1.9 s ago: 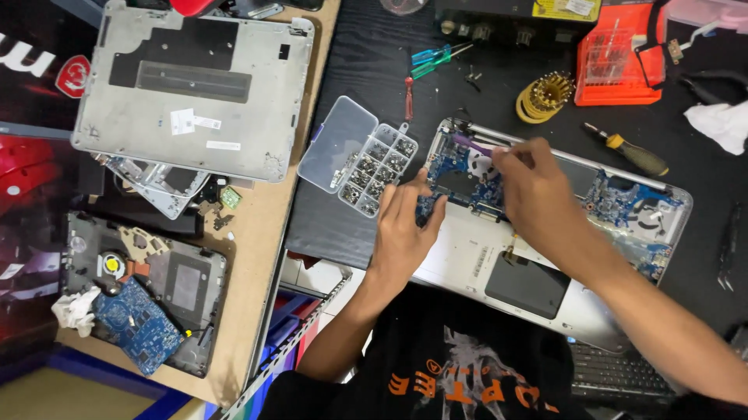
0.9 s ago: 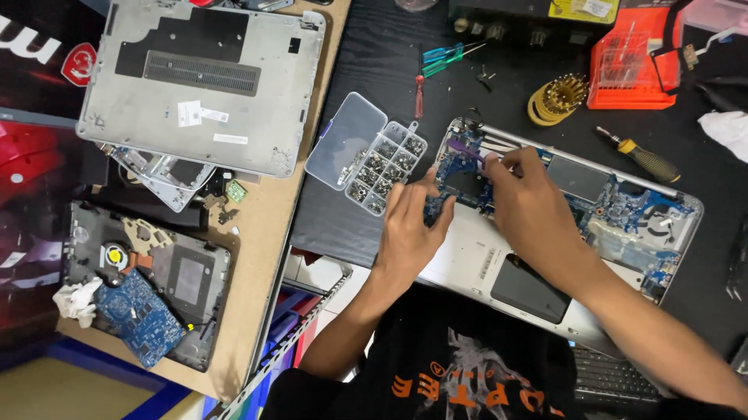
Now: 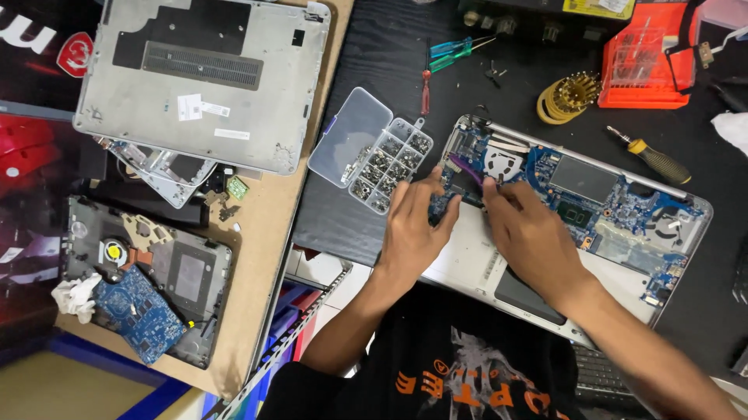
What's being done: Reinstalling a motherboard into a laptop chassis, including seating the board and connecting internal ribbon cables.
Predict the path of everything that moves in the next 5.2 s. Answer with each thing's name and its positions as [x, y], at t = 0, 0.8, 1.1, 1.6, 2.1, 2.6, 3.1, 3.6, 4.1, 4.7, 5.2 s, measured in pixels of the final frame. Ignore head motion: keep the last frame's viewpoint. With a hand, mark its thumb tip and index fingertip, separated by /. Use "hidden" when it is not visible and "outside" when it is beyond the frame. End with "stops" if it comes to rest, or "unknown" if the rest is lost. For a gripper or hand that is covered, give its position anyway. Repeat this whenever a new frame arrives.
purple toothbrush: [485, 183] [483, 189] [493, 202] [490, 206] [476, 206] [469, 199] [479, 207] [464, 206] [472, 215] [484, 232] [468, 231]
left hand: [458, 197]/[444, 200] [453, 207]/[434, 191] [454, 208]/[426, 190] [454, 205]/[428, 188] [455, 205]/[430, 189] [452, 204]/[427, 189] [445, 219]/[422, 207] [443, 218]/[423, 220] [446, 218]/[424, 223] [438, 232]/[422, 237] [435, 233]/[420, 235]
right hand: [487, 203]/[481, 196] [500, 206]/[482, 196] [506, 227]/[493, 206] [507, 235]/[491, 216] [487, 235]/[471, 218] [483, 224]/[467, 213] [494, 233]/[479, 219] [480, 229]/[464, 218] [488, 239]/[475, 226] [498, 252]/[488, 245] [480, 253]/[472, 244]

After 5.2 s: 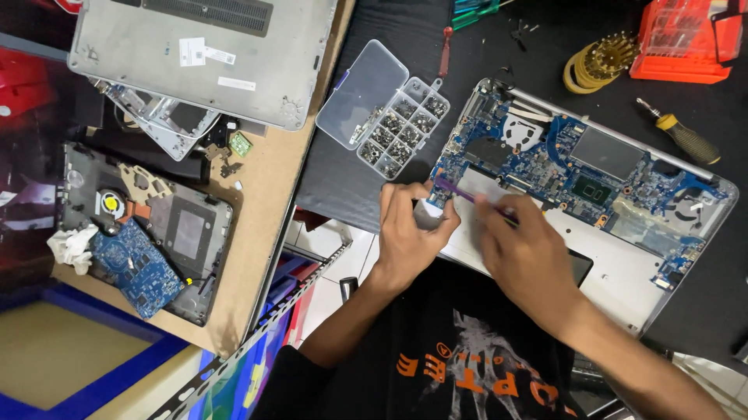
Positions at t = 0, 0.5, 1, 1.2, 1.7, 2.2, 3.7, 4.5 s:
purple toothbrush: [479, 202] [475, 200] [481, 207] [468, 200] [473, 218] [484, 213] [467, 196] [457, 167]
right hand: [490, 225]/[482, 215] [489, 221]/[482, 218] [499, 232]/[491, 226] [482, 222]/[475, 219] [490, 240]/[475, 222] [503, 233]/[488, 208] [496, 218]/[472, 196] [489, 169]/[452, 171]

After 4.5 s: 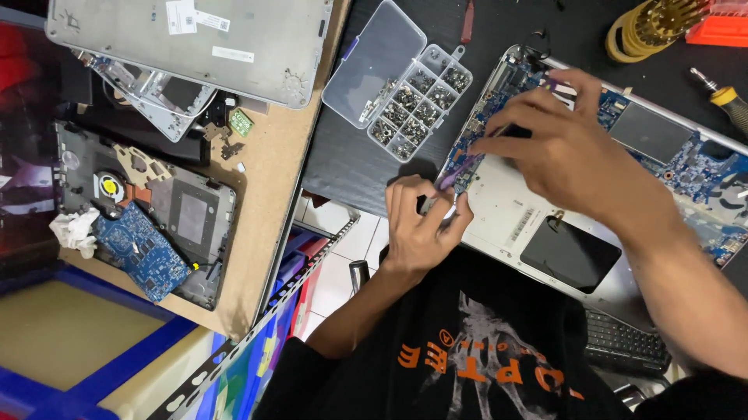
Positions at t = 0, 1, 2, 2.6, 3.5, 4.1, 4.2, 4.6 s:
purple toothbrush: [480, 149] [487, 129] [482, 142] [500, 147] [503, 165] [505, 170] [518, 174] [599, 183]
left hand: [460, 192]/[451, 201] [460, 191]/[452, 206] [460, 191]/[457, 196] [462, 190]/[447, 184] [461, 192]/[444, 180] [462, 193]/[445, 182] [450, 200]/[446, 183] [467, 196]/[457, 187]
right hand: [516, 151]/[475, 155] [544, 121]/[478, 136] [503, 148]/[469, 146] [548, 146]/[497, 149] [523, 176]/[502, 157] [521, 178]/[503, 159] [563, 170]/[517, 162] [641, 198]/[618, 179]

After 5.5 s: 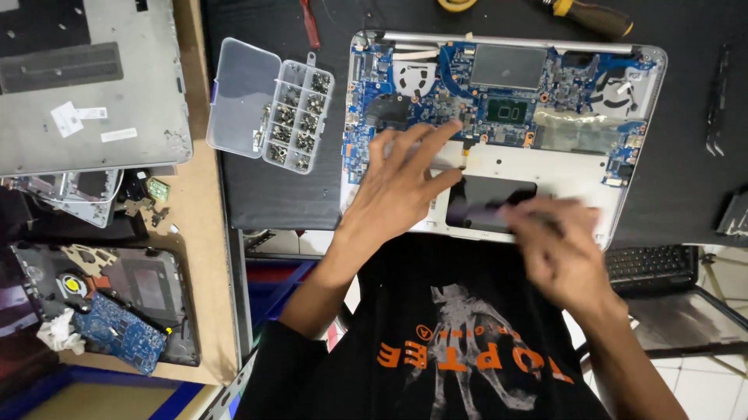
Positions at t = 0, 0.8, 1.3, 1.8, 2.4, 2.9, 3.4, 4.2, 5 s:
purple toothbrush: [510, 210] [493, 229] [565, 218] [590, 191] [536, 223] [532, 198] [496, 201] [435, 190] [429, 118]
left hand: [420, 177]/[449, 181] [422, 163]/[450, 173] [432, 170]/[446, 179] [429, 161]/[446, 179] [426, 161]/[445, 177] [423, 169]/[445, 179] [382, 149]/[413, 141] [334, 144]/[342, 117] [366, 141]/[330, 112]
right hand: [532, 229]/[509, 218] [521, 240]/[497, 229] [583, 234]/[562, 227] [633, 210]/[605, 190] [559, 241]/[538, 230] [562, 209]/[547, 216] [515, 221]/[496, 197] [458, 203]/[435, 190] [445, 126]/[438, 108]

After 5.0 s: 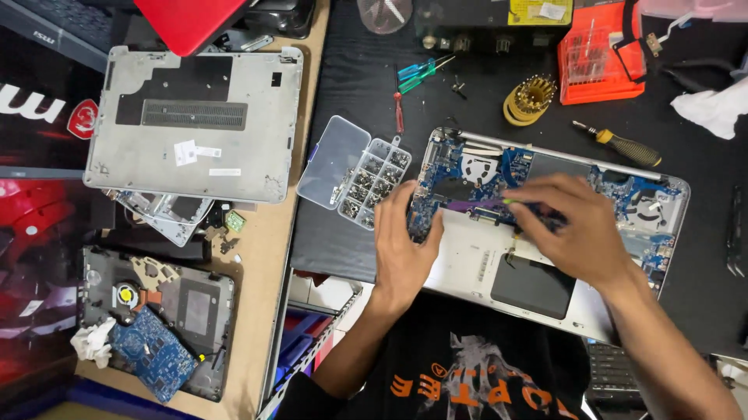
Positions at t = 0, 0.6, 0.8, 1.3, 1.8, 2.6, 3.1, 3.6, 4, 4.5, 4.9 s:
purple toothbrush: [497, 202] [454, 198] [467, 172] [478, 188] [470, 169] [485, 161] [499, 141] [494, 143] [502, 139] [495, 142] [496, 155]
left hand: [437, 211]/[413, 184] [436, 211]/[404, 190] [438, 210]/[405, 192] [439, 211]/[415, 199] [440, 210]/[421, 201] [440, 209]/[424, 199] [439, 203]/[427, 198] [440, 201]/[430, 197] [439, 204]/[428, 196] [440, 202]/[434, 197] [441, 201]/[434, 199]
right hand: [510, 210]/[505, 195] [460, 201]/[456, 198] [477, 178]/[471, 164] [488, 196]/[489, 188] [492, 181]/[475, 170] [512, 174]/[492, 171] [530, 152]/[504, 150] [527, 155]/[500, 146] [532, 151]/[511, 139] [525, 154]/[505, 149] [525, 165]/[503, 160]

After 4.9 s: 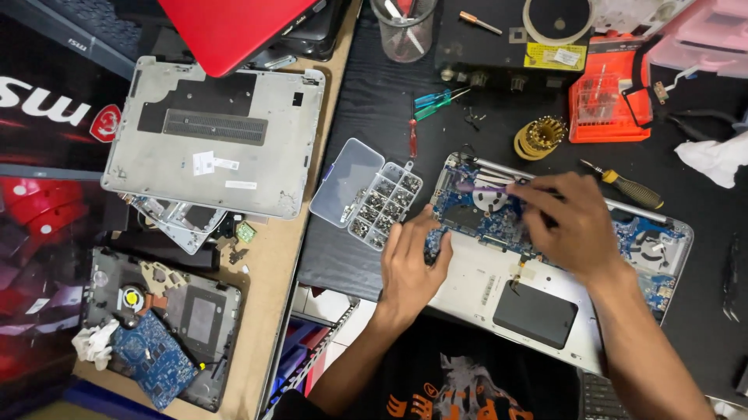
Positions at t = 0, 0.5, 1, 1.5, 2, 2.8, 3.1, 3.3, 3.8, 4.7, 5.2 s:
purple toothbrush: [505, 189] [504, 177] [507, 181] [504, 193] [490, 214] [514, 211] [523, 207] [519, 221] [527, 223] [547, 225] [544, 238]
right hand: [532, 201]/[511, 195] [533, 189]/[512, 182] [532, 197]/[514, 180] [522, 203]/[510, 200] [502, 218]/[500, 221] [525, 215]/[524, 214] [540, 209]/[537, 199] [526, 225]/[525, 218] [537, 230]/[535, 225] [556, 229]/[551, 224] [553, 242]/[549, 237]

